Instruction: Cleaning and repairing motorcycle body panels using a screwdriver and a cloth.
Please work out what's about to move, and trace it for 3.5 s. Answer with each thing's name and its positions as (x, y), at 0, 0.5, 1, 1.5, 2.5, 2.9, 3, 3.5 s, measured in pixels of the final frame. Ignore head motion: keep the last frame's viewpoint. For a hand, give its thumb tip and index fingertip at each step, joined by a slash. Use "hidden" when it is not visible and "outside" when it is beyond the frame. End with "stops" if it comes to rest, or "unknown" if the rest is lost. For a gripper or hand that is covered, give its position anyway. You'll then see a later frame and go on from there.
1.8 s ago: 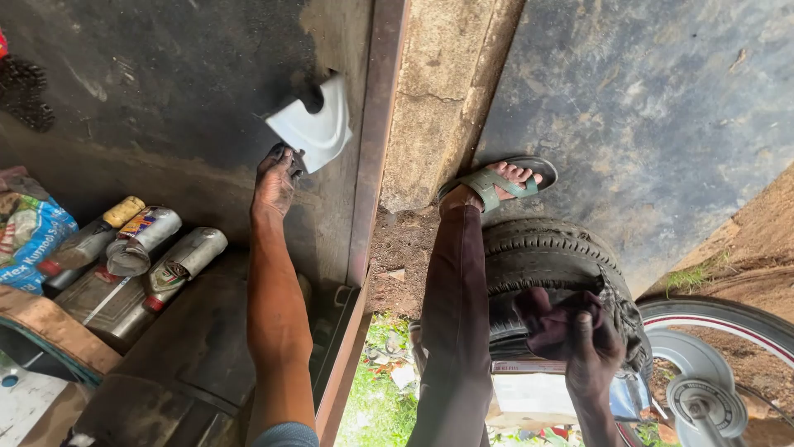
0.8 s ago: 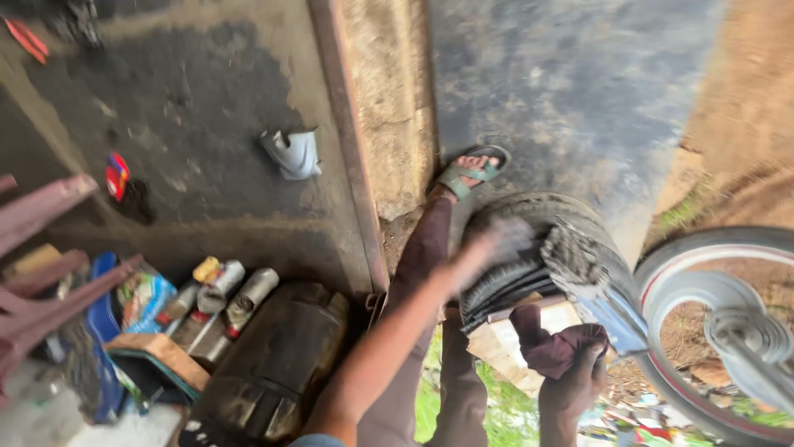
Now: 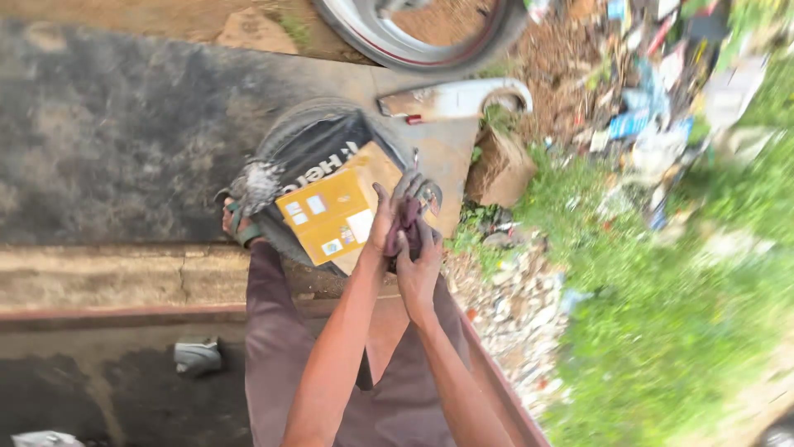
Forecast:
maroon cloth: (406, 230) (512, 210) (514, 210) (509, 170) (465, 167) stops
long silver chain guard: (455, 99) (455, 99) (455, 99) (455, 99) (455, 99) (467, 70) (481, 78) (643, 137)
short red-handled tool: (416, 159) (416, 159) (416, 159) (416, 159) (416, 159) (392, 147) (407, 150) (572, 178)
left hand: (375, 184)/(413, 169) (440, 168)/(470, 176) (473, 141)/(501, 144) (486, 153)/(470, 156) unknown
right hand: (402, 237)/(418, 218) (509, 205)/(513, 195) (507, 207)/(510, 197) (513, 163)/(519, 163) (426, 158)/(433, 151) (383, 168)/(388, 167) (394, 167)/(397, 167) (538, 200)/(550, 187)

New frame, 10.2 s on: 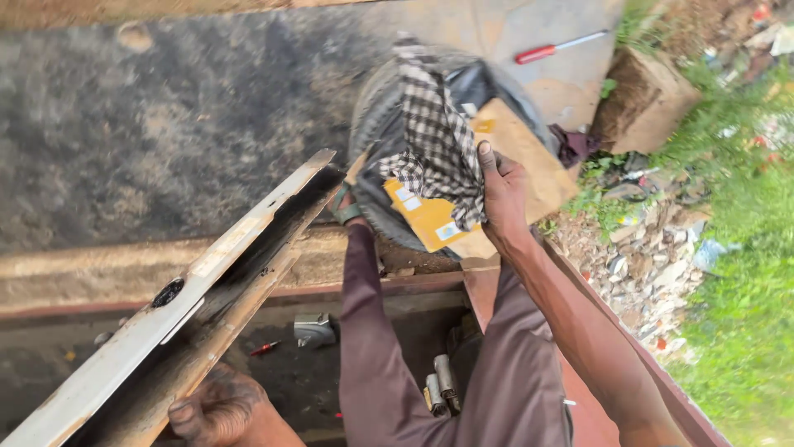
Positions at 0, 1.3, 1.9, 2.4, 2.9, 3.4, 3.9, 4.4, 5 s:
long silver chain guard: (198, 317) hidden (449, 21) (483, 36) (554, 38) (546, 43) (550, 33) stops
long red-handled screwdriver: (556, 48) (490, 70) (551, 87) (534, 77) (524, 82) (544, 75) (556, 71) (539, 93) (564, 85)
black and white checkered cloth: (434, 137) (668, 97) stops
right hand: (486, 147)/(470, 160) (492, 62)/(496, 61) (561, 120)/(557, 95) (541, 98)/(534, 80) (529, 91)/(526, 89) (550, 90)/(544, 80) (555, 79)/(548, 86) (539, 104)/(532, 91) (561, 93)/(549, 86)

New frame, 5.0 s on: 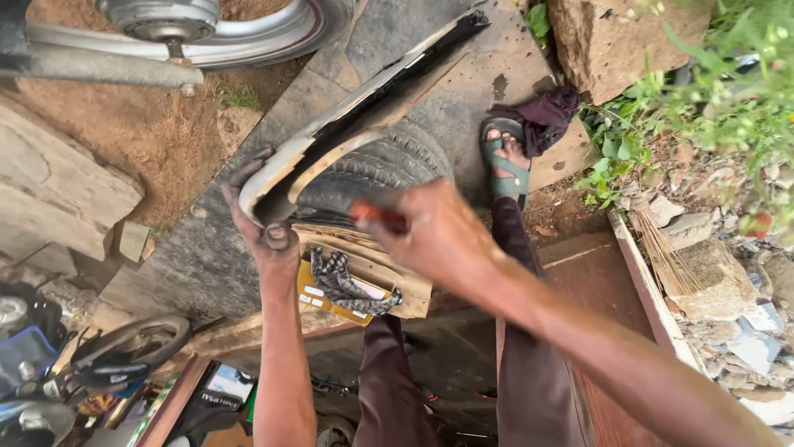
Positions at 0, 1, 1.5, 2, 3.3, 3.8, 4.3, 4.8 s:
long silver chain guard: (354, 114) (330, 102) (347, 106) (349, 108) (335, 86) (339, 94) (337, 88) (359, 90)
long red-handled screwdriver: (357, 210) (319, 217) (336, 194) (427, 114) (437, 91) (444, 102) (435, 107) (490, 79)
left hand: (282, 223)/(263, 161) (190, 176)/(229, 153) (208, 171)/(243, 156) (219, 172)/(254, 154) (211, 142)/(249, 119) (227, 145)/(266, 132) (227, 141)/(268, 113) (283, 166)/(282, 126)
right hand: (364, 215)/(363, 200) (347, 238)/(338, 224) (346, 219)/(347, 215) (430, 124)/(439, 126) (469, 87)/(467, 98) (464, 99)/(468, 94) (451, 120)/(455, 108) (492, 81)/(501, 85)

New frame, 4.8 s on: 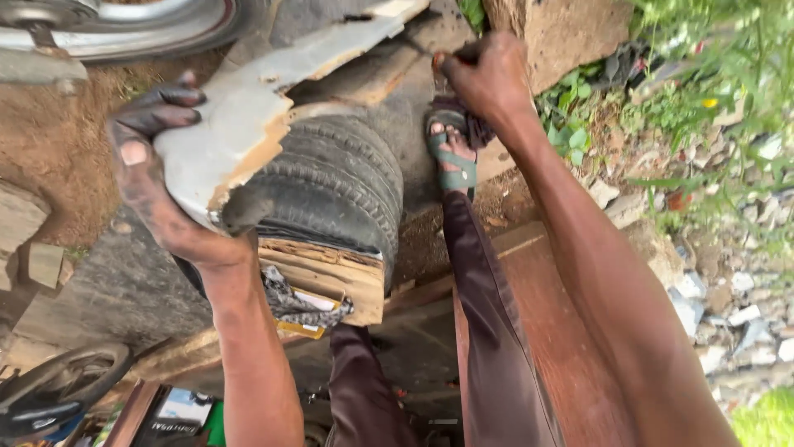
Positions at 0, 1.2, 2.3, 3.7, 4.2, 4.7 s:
long silver chain guard: (279, 77) (329, 76) (300, 139) (320, 141) (323, 141) (322, 135)
long red-handled screwdriver: (437, 60) (443, 45) hidden (441, 55) (454, 30) (441, 46)
left hand: (184, 183)/(182, 129) (202, 211)/(218, 155) (195, 219)/(217, 209) (224, 229)/(243, 213) stops
right hand: (439, 61)/(448, 66) (449, 54)/(458, 54) (461, 32)/(456, 41) (457, 50)/(468, 52) (461, 39)/(476, 40) (463, 59)/(465, 55)

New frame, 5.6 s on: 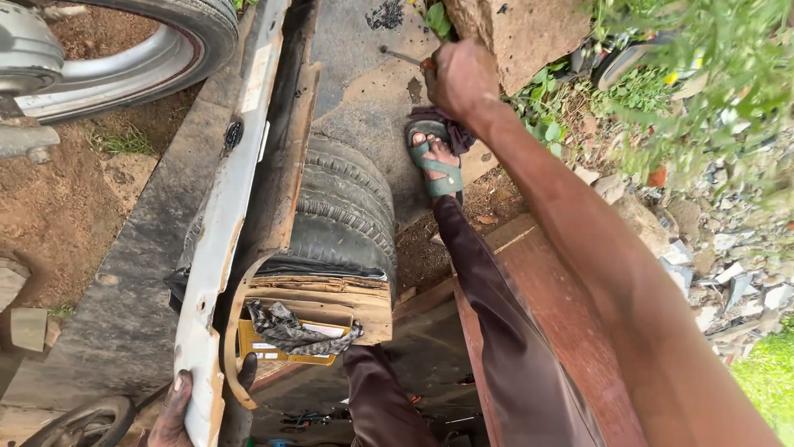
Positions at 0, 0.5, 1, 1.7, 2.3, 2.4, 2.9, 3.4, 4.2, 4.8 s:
maroon cloth: (454, 132) (454, 132) (454, 132) (454, 132) (454, 132) (454, 132) (454, 132) (476, 105) (259, 279) (239, 369)
long silver chain guard: (246, 199) (262, 203) (278, 201) (305, 188) (324, 189) (325, 187) (316, 197) (326, 175) (312, 204) (308, 218)
long red-handled screwdriver: (424, 65) (412, 74) (509, 16) (587, 38) (514, 155) (513, 155) (487, 119) (488, 108) (271, 281) (354, 265)
left hand: (190, 366)/(201, 355) (205, 362)/(224, 339) (233, 353)/(244, 324) (263, 334)/(266, 305) (275, 319)/(284, 294) (276, 318)/(284, 293) (263, 325)/(276, 305) (279, 296)/(287, 273) (263, 283)/(275, 270) (264, 278)/(283, 257)
right hand: (436, 60)/(447, 72) (434, 65)/(440, 74) (512, 11)/(523, 25) (586, 48)/(566, 55) (526, 168)/(525, 165) (526, 167)/(524, 164) (476, 142)/(492, 129) (479, 134)/(485, 134) (304, 304)/(308, 284) (380, 270)/(369, 250)

